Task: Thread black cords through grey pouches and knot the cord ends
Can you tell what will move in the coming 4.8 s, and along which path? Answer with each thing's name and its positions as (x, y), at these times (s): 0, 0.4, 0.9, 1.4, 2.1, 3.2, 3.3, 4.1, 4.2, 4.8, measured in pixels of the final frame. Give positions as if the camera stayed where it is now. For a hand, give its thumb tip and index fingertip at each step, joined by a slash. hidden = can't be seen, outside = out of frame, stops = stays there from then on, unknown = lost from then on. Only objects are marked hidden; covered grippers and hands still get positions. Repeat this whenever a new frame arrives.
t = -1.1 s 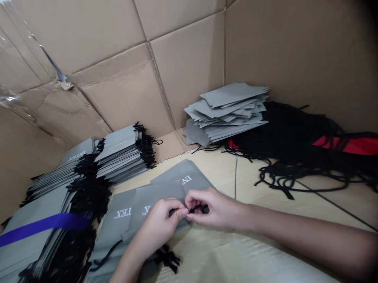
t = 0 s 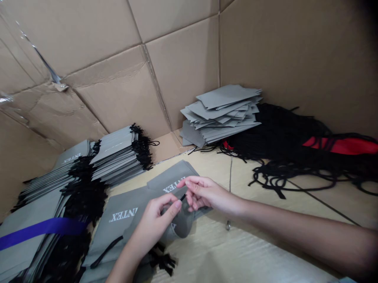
grey fabric pouch: (168, 214) (169, 215) (170, 210) (156, 200) (161, 189) (146, 212) (153, 209) (163, 193) (163, 189) (145, 204)
black drawstring cord: (182, 200) (180, 200) (182, 203) (180, 206) (180, 184) (188, 233) (191, 225) (191, 213) (193, 207) (182, 195)
left hand: (182, 201)/(180, 213) (177, 197)/(174, 218) (182, 203)/(179, 214) (181, 205)/(179, 220) (163, 200)/(166, 187) (132, 211)/(105, 208) unknown
right hand: (185, 182)/(178, 188) (183, 190)/(187, 204) (182, 194)/(190, 211) (180, 210)/(182, 210) (185, 176)/(184, 179) (182, 247)/(168, 207) (181, 214)/(173, 209) (193, 207)/(195, 214) (199, 205)/(198, 211) (188, 183)/(191, 187)

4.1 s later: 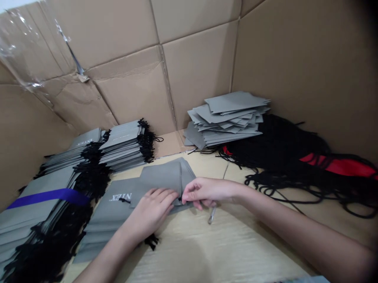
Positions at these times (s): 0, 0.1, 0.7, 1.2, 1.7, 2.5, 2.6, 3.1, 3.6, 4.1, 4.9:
grey fabric pouch: (158, 182) (159, 179) (141, 189) (137, 189) (140, 185) (139, 188) (138, 188) (137, 187) (152, 183) stops
black drawstring cord: (180, 201) (181, 197) (175, 187) (173, 184) (171, 185) (177, 186) (177, 186) (176, 186) (173, 189) (170, 190) (170, 199)
left hand: (171, 206)/(181, 196) (168, 201)/(181, 194) (163, 192)/(163, 196) (161, 191)/(164, 193) (160, 191)/(167, 190) (165, 191)/(168, 197) (164, 191)/(168, 196) (165, 192)/(167, 197) (167, 188)/(172, 201) (166, 194)/(175, 193) (170, 201)/(171, 202)
right hand: (182, 197)/(183, 204) (187, 196)/(185, 202) (181, 176)/(184, 181) (181, 174)/(186, 179) (182, 175)/(181, 179) (189, 179)/(179, 179) (188, 179)/(181, 182) (190, 178)/(186, 184) (187, 187)/(180, 191) (167, 197)/(179, 206) (167, 191)/(173, 198)

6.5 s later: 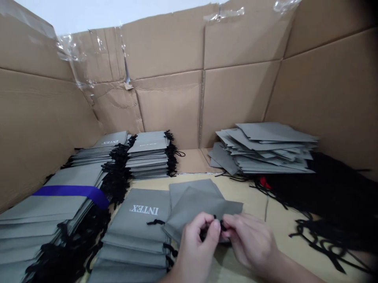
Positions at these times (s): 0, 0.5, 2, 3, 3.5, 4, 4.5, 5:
grey fabric pouch: (201, 211) (196, 212) (183, 221) (182, 210) (178, 208) (184, 208) (189, 210) (186, 208)
black drawstring cord: (220, 224) (217, 224) (212, 241) (206, 226) (207, 224) (210, 229) (215, 238) (214, 238)
left hand: (218, 221)/(221, 232) (220, 218)/(218, 224) (220, 251)/(212, 236) (207, 229)/(203, 221) (207, 225)/(210, 224) (210, 231)/(208, 233) (216, 240)/(210, 239) (213, 241)/(213, 235)
right hand: (231, 226)/(222, 227) (221, 224)/(218, 226) (221, 251)/(219, 256) (209, 227)/(210, 229) (211, 217)/(212, 226) (214, 225)/(214, 227) (217, 231)/(220, 242) (220, 234)/(222, 241)

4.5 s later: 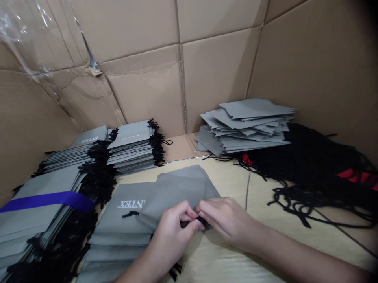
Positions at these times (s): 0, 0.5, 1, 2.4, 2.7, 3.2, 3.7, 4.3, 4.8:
black drawstring cord: (200, 220) (199, 220) (199, 218) (200, 219) (201, 218) (199, 217) (201, 216) (202, 211) (201, 212)
left hand: (200, 222)/(194, 222) (198, 222)/(197, 217) (197, 219)/(201, 217) (199, 221)/(201, 218) (198, 220)/(200, 218) (200, 219)/(200, 218) (201, 216)/(205, 218) (199, 216)/(202, 221) (196, 215)/(199, 219)
right hand: (201, 213)/(204, 222) (204, 215)/(207, 220) (207, 214)/(209, 221) (201, 212)/(204, 221) (203, 211)/(204, 223) (201, 218)/(207, 225) (199, 203)/(209, 219) (201, 197)/(213, 212) (204, 196)/(213, 215)

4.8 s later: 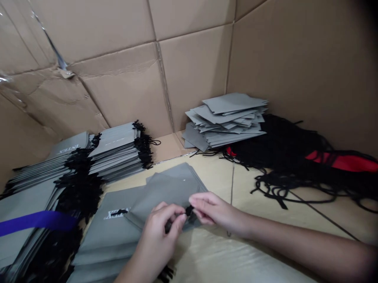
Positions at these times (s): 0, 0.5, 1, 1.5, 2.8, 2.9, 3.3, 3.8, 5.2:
black drawstring cord: (188, 211) (194, 220) (197, 227) (193, 219) (194, 220) (194, 217) (188, 210) (186, 212) (194, 224)
left hand: (183, 214)/(187, 218) (190, 222)/(194, 227) (190, 224)/(196, 232) (185, 220)/(190, 224) (185, 223)/(186, 234) (184, 222)/(184, 233) (181, 216)/(183, 217) (180, 213)/(180, 227) (189, 217)/(180, 236)
right hand: (189, 195)/(200, 212) (188, 209)/(201, 219) (198, 220)/(206, 226) (196, 210)/(206, 220) (198, 208)/(216, 218) (198, 205)/(215, 215) (190, 195)/(207, 216) (191, 203)/(196, 219) (187, 231)/(192, 225)

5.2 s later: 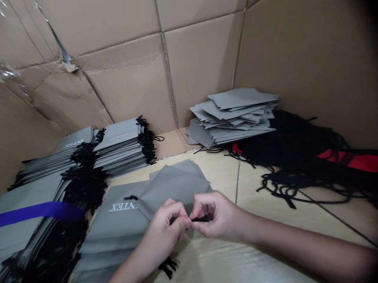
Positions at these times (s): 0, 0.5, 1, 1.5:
black drawstring cord: (197, 219) (190, 216) (190, 210) (189, 198)
left hand: (193, 213)/(183, 231) (188, 207)/(185, 221) (186, 207)/(184, 219) (187, 217)/(187, 202)
right hand: (190, 226)/(195, 220) (189, 211)/(189, 210) (189, 200)/(201, 209) (198, 183)/(209, 192)

